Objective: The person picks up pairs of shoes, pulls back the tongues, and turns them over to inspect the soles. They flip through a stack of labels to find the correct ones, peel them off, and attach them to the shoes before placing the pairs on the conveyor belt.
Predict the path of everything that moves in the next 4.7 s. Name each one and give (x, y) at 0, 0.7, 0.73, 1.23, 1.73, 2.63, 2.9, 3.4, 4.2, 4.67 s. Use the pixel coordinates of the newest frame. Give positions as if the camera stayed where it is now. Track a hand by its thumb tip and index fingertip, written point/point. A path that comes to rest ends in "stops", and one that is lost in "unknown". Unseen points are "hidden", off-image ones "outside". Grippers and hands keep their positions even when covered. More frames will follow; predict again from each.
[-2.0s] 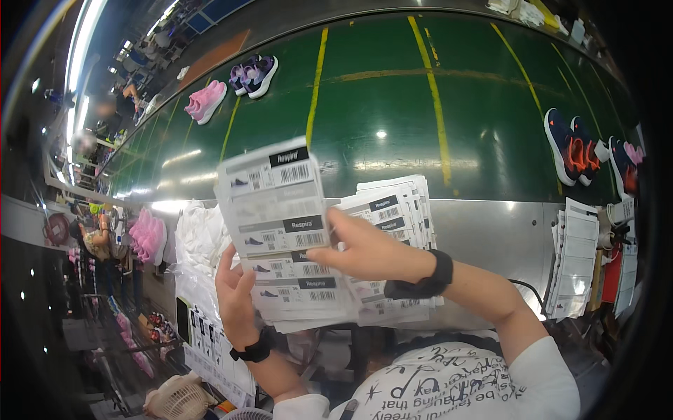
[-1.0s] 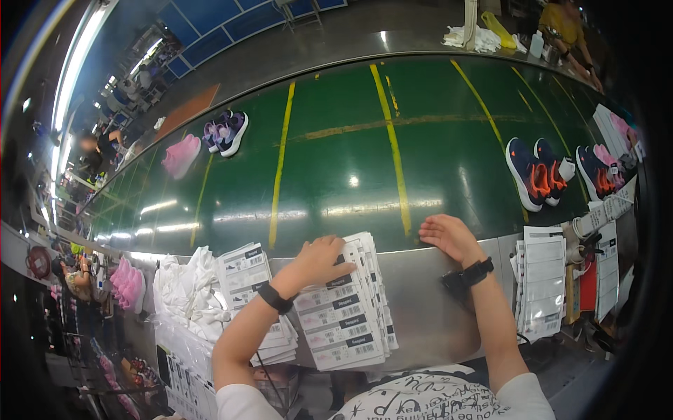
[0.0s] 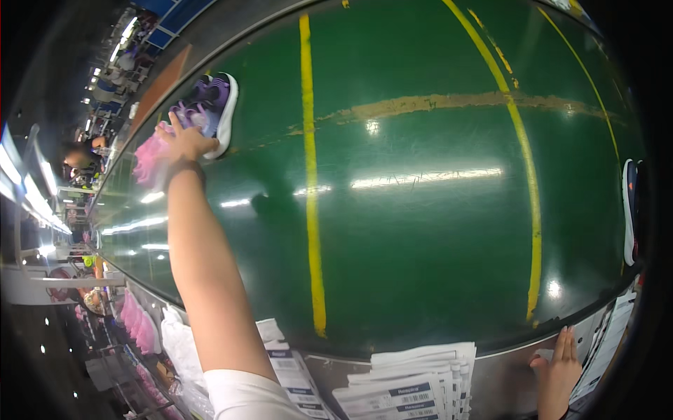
black and purple sneaker (left shoe): (193, 107) (300, 253) (328, 278) outside (521, 419) outside outside (520, 411) (514, 416) outside
black and purple sneaker (right shoe): (216, 113) (350, 276) (386, 311) (555, 385) (551, 406) hidden hidden (548, 404) (557, 411) (561, 398)
left hand: (210, 146)/(196, 128) (320, 304)/(308, 285) (345, 339)/(333, 313) outside outside/(513, 419) (554, 412)/(549, 404) (558, 404)/(552, 399) outside outside/(539, 398) outside/(543, 414)
right hand: (530, 367)/(564, 334) (514, 419)/(548, 382) outside/(550, 383) (545, 417)/(566, 383) outside/(564, 407) (576, 389)/(573, 385) (576, 385)/(572, 382) outside (567, 406)/(570, 383) unknown

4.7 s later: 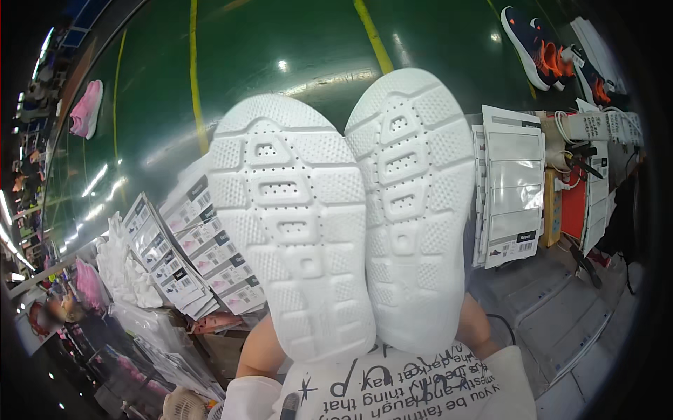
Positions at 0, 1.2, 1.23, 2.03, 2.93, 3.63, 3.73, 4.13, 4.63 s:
black and purple sneaker (left shoe): (292, 226) (250, 88) (250, 98) stops
black and purple sneaker (right shoe): (410, 208) (336, 32) (338, 33) (291, 53) stops
stack of purple-shoe label sheets: (168, 257) (168, 257) (168, 257) (167, 255) (163, 267) (158, 263) stops
left hand: (316, 252)/(296, 179) (343, 158)/(334, 112) (341, 177)/(332, 126) (140, 262)/(142, 248) (133, 268)/(140, 258) (132, 268)/(138, 259) (135, 268)/(138, 260) (129, 259)/(135, 255) (134, 269)/(136, 256)
right hand: (467, 201)/(463, 155) (348, 49)/(363, 32) (354, 50)/(370, 31) (205, 275)/(183, 263) (173, 262)/(156, 252) (153, 236)/(159, 233) (159, 254)/(157, 245) (193, 282)/(176, 269) (148, 251)/(149, 248)

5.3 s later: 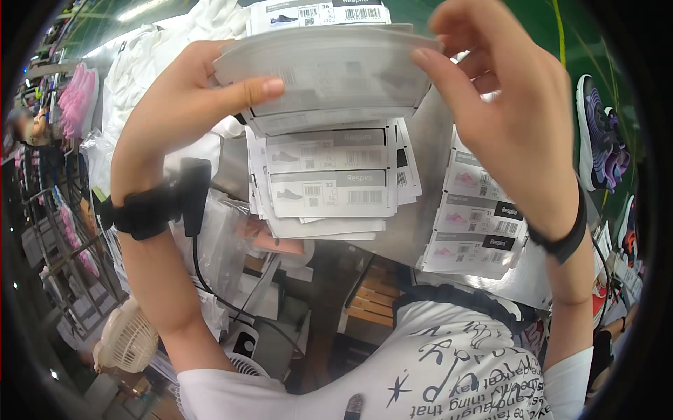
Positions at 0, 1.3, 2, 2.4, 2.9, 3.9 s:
stack of purple-shoe label sheets: (328, 121) (318, 136) (314, 128) (323, 129) (315, 135) (320, 137)
left hand: (282, 89)/(279, 74) (251, 94)/(240, 81) (267, 99)/(250, 75) (291, 102)/(269, 83) (276, 110)/(268, 89) (276, 97)/(253, 71)
right hand: (438, 59)/(449, 43) (398, 188)/(394, 148) (380, 170)/(389, 171) (409, 169)/(391, 139) (398, 207)/(386, 178) (397, 195)/(394, 175)

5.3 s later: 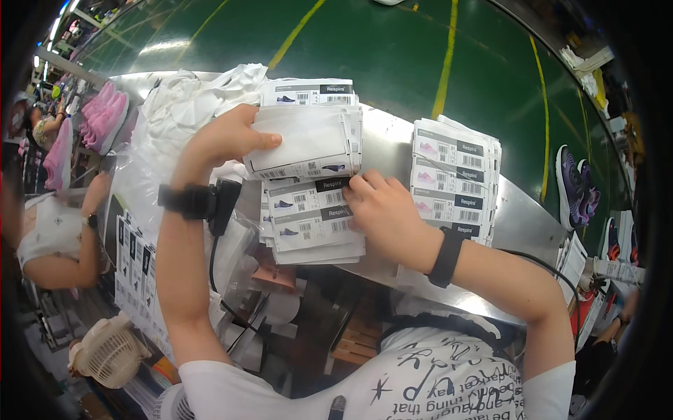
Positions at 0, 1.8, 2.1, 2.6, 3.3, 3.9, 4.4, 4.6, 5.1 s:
black and purple sneaker (left shoe): (569, 188) (569, 188) (569, 188) (569, 188) (572, 199) (527, 131) (565, 151) stops
black and purple sneaker (right shoe): (588, 191) (588, 191) (588, 191) (588, 191) (598, 204) (560, 142) (575, 160) stops
stack of purple-shoe label sheets: (310, 173) (317, 169) (309, 171) (319, 172) (334, 168) stops
Respira shoe label: (313, 226) (317, 231) (328, 245) (488, 273) (544, 267) (549, 281) (555, 293) (552, 301) (550, 304)
left hand: (278, 143)/(260, 124) (283, 141)/(265, 122) (279, 145)/(264, 128) (322, 214)/(332, 126) (552, 267)/(554, 253) (548, 276)/(548, 261) (548, 295)/(552, 285) (546, 302)/(549, 293) (546, 306)/(548, 294)
right hand: (361, 216)/(358, 206) (330, 267)/(328, 258) (377, 278)/(384, 269) (524, 319)/(530, 303) (581, 221)/(594, 213) (549, 149)/(549, 144) (571, 300)/(572, 293) (568, 299)/(569, 297) (568, 302)/(568, 301)

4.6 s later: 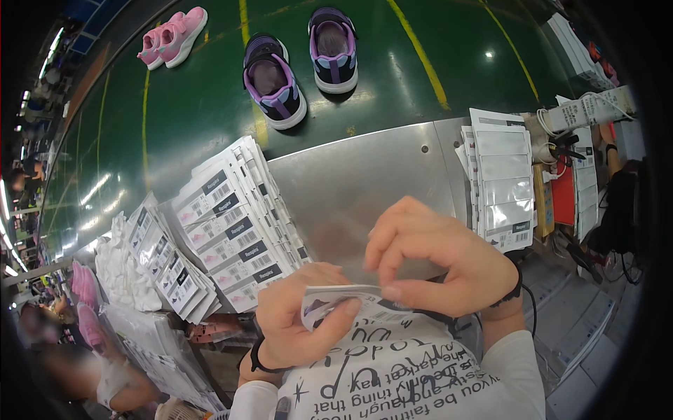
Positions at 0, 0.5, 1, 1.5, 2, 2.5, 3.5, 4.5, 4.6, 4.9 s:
pair of pink sneakers: (172, 39) (172, 39) (172, 39) (172, 39) (172, 39) (172, 39) (172, 39) (172, 39) (172, 39) (192, 23)
stack of purple-shoe label sheets: (168, 262) (168, 262) (168, 262) (168, 262) (168, 262) (168, 262) (159, 252) (161, 265) stops
Respira shoe label: (355, 301) (363, 301) (350, 296) (368, 303) (337, 261) (354, 242) (394, 19) stops
thin strip of label trim: hidden hidden hidden (433, 251) (497, 166) (450, 134) (442, 5) (402, 197) (406, 190) (417, 184)
left hand: (353, 301)/(344, 292) (366, 301)/(357, 286) (351, 298)/(343, 270) (366, 310)/(355, 280) (359, 300)/(363, 252) (343, 265)/(332, 236) (200, 277)/(178, 260) (184, 58)/(177, 30) (182, 49)/(175, 19) (205, 34)/(192, 30)
right hand: (391, 288)/(398, 282) (402, 289)/(412, 282) (403, 293)/(405, 287) (461, 243)/(457, 256) (540, 215)/(503, 177) (429, 220)/(450, 137) (419, 33)/(438, 14) (405, 213)/(433, 210) (410, 209)/(437, 207) (415, 198)/(447, 193)

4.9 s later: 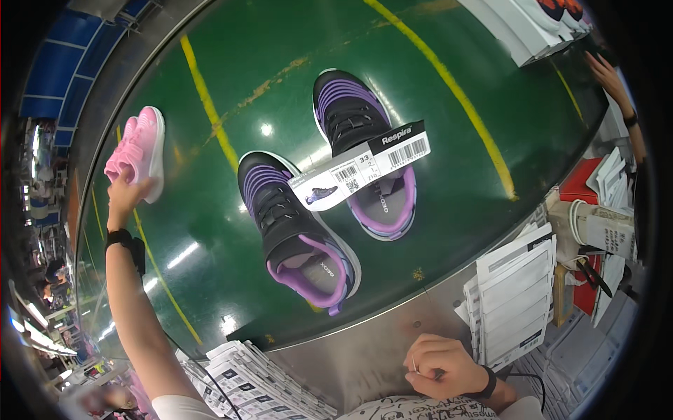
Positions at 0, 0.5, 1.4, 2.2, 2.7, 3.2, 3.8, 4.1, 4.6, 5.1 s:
pair of pink sneakers: (137, 154) (171, 279) (171, 279) (171, 279) (171, 279) (171, 279) (171, 279) (171, 279) (171, 279) (202, 239)
stack of purple-shoe label sheets: (205, 391) (205, 391) (205, 391) (205, 391) (218, 391) (210, 419) (220, 386) (231, 410) stops
thin strip of label trim: (413, 362) (389, 401) outside outside outside (343, 402) hidden hidden hidden hidden
left hand: (150, 181)/(137, 172) (235, 388)/(224, 367) outside outside (233, 389)/(205, 395) outside/(207, 414) (222, 394)/(199, 390) (212, 401)/(180, 391) (253, 369)/(218, 334) (239, 277)/(194, 244)
right hand: (411, 376)/(440, 373) (395, 412)/(422, 408) outside outside outside (345, 402)/(337, 396) unknown

